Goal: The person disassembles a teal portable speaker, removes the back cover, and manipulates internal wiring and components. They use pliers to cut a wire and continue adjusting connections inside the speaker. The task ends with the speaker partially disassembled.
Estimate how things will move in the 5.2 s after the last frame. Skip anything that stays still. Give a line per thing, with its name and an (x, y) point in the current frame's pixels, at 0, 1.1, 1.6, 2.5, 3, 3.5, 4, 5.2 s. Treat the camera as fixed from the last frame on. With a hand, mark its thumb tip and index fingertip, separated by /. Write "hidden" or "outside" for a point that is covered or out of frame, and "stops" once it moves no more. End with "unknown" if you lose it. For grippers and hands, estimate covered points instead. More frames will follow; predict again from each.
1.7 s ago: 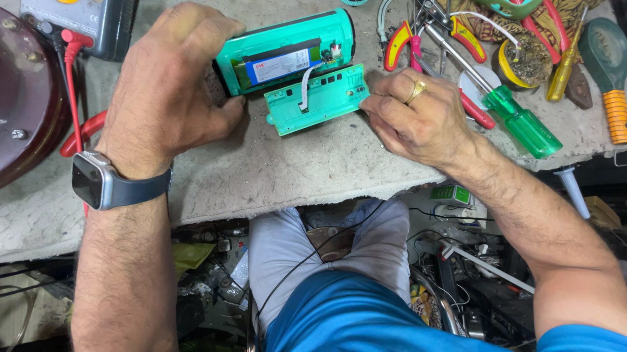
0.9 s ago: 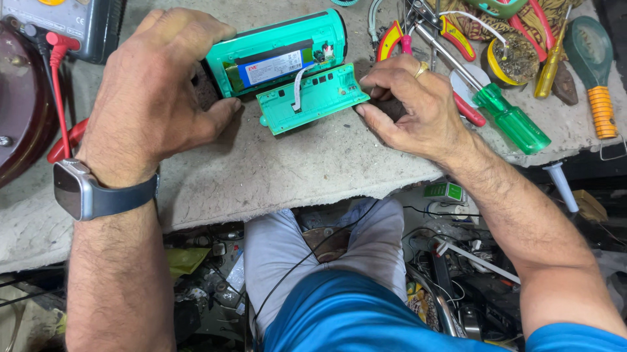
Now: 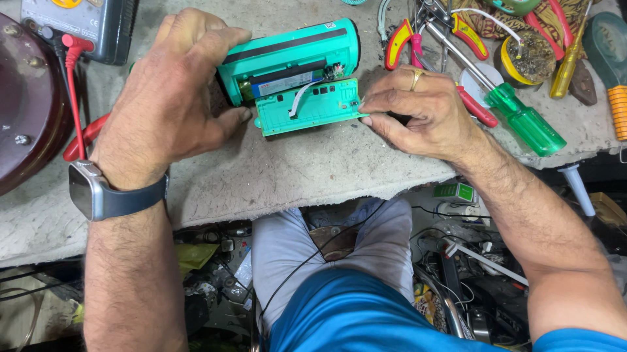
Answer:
teal speaker back cover panel: (310, 107) (308, 108) (305, 107) (305, 107) (305, 107) (305, 107) (305, 107) (323, 96)
left hand: (239, 116)/(245, 38) (232, 113)/(240, 37) (240, 108)/(238, 39) (211, 86)/(222, 33) (222, 83)/(222, 39) (217, 71)/(225, 42) (220, 71)/(227, 45) (324, 97)/(313, 88)
right hand: (368, 122)/(366, 108) (373, 118)/(369, 102) (378, 87)/(381, 78) (376, 87)/(379, 76) (376, 87)/(380, 77) (376, 89)/(379, 78) (375, 89)/(378, 79) (365, 110)/(369, 82)

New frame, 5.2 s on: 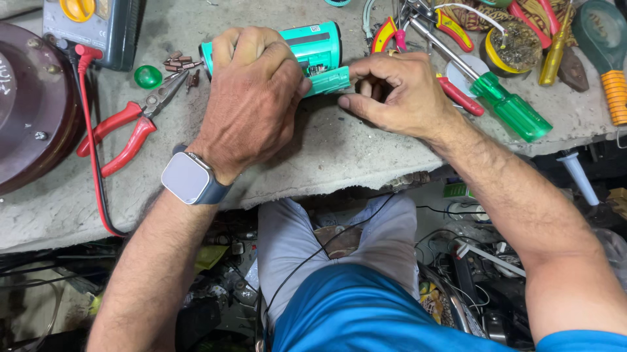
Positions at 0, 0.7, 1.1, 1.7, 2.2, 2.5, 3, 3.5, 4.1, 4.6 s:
teal cylindrical speaker body: (272, 56) (270, 63) (270, 61) (269, 67) (268, 65) (267, 64) (272, 62) (278, 67) (282, 68) (287, 66)
teal speaker back cover panel: (302, 87) (303, 101) (306, 100) (300, 116) (302, 117) (302, 115) (304, 117) (312, 121) stops
left hand: (302, 88)/(291, 80) (307, 107)/(294, 101) (301, 117)/(299, 112) (311, 138)/(298, 122) (302, 131)/(291, 129) (297, 135)/(285, 132) (315, 112)/(324, 105) (348, 118)/(344, 115) (351, 124)/(353, 122) (357, 117)/(373, 105)
right hand: (346, 101)/(348, 75) (339, 104)/(348, 93) (351, 106)/(349, 90) (347, 118)/(339, 104) (356, 117)/(335, 109) (352, 115)/(339, 109) (360, 121)/(350, 82) (370, 133)/(371, 59) (375, 142)/(375, 64) (370, 144)/(371, 75)

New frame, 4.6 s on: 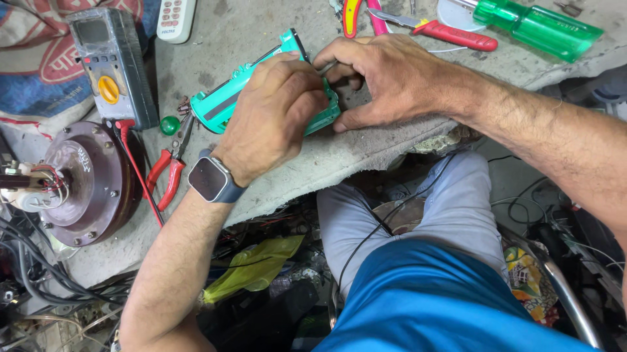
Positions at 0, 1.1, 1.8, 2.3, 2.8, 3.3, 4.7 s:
teal cylindrical speaker body: (249, 85) (241, 94) (241, 94) (241, 94) (241, 94) (229, 79) (230, 81)
short thin wire piece: (327, 67) (303, 72) (298, 69) (295, 66) (282, 50) (274, 46) (275, 79)
left hand: (315, 114)/(321, 99) (295, 90)/(291, 55) (290, 81)/(282, 69) (285, 72)/(283, 63) (278, 53)/(274, 49) (266, 39)/(258, 34) (256, 73)/(242, 48)
right hand: (342, 133)/(320, 66) (315, 74)/(310, 63) (302, 74)/(307, 71) (292, 71)/(297, 66) (281, 55)/(287, 59) (282, 40)/(288, 58) (279, 72)/(284, 89)

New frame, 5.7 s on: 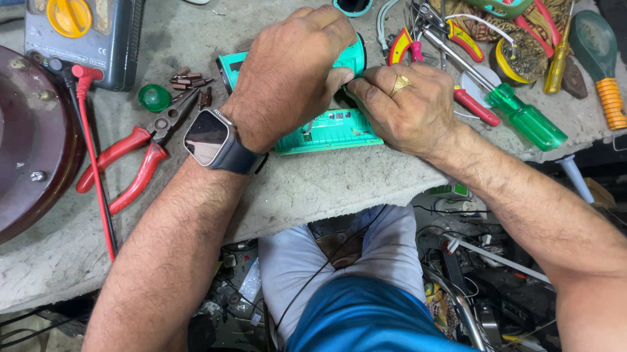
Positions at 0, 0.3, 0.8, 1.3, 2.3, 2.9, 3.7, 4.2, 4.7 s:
short thin wire piece: hidden hidden hidden hidden hidden (363, 67) (357, 60) (355, 62) (342, 79)
left hand: (343, 77)/(344, 48) (342, 75)/(341, 46) (341, 80)/(341, 46) (339, 76)/(346, 40) (344, 69)/(344, 43) (349, 66)/(347, 53) (347, 70)/(357, 53) (338, 68)/(353, 52) (318, 56)/(343, 43)
right hand: (358, 93)/(351, 83) (365, 86)/(356, 78) (349, 84)/(344, 78) (351, 98)/(344, 87) (356, 83)/(355, 76) (369, 68)/(375, 65) (363, 59)/(371, 52) (359, 64)/(366, 60) (351, 88)/(348, 78)

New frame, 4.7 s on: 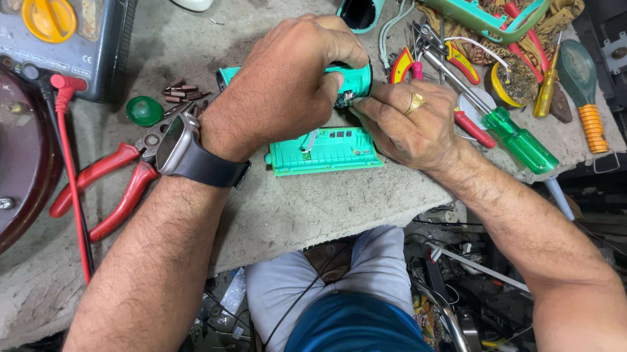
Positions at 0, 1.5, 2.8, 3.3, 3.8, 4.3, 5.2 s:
left hand: (330, 78)/(357, 67) (349, 96)/(354, 95) (334, 80)/(356, 74) (344, 81)/(355, 73) (353, 98)/(356, 79) stops
right hand: (359, 110)/(359, 101) (358, 106)/(373, 100) (365, 107)/(364, 98) stops

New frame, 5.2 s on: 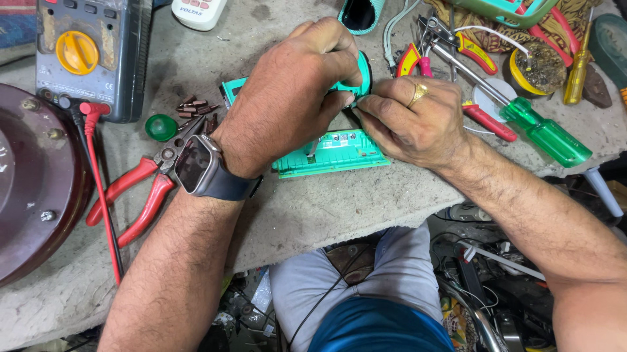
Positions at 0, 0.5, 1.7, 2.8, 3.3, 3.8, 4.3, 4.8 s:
left hand: (346, 100)/(351, 84) (345, 107)/(353, 82) (345, 115)/(352, 90) (350, 111)/(358, 87) (351, 112)/(356, 86) (352, 106)/(354, 83) (335, 80)/(348, 70) (326, 79)/(354, 66)
right hand: (359, 112)/(361, 101) (360, 115)/(362, 106) (356, 123)/(360, 114) (361, 118)/(363, 106) (362, 117)/(365, 107) (362, 113)/(363, 106) (359, 109)/(360, 105) (362, 114)/(365, 109)

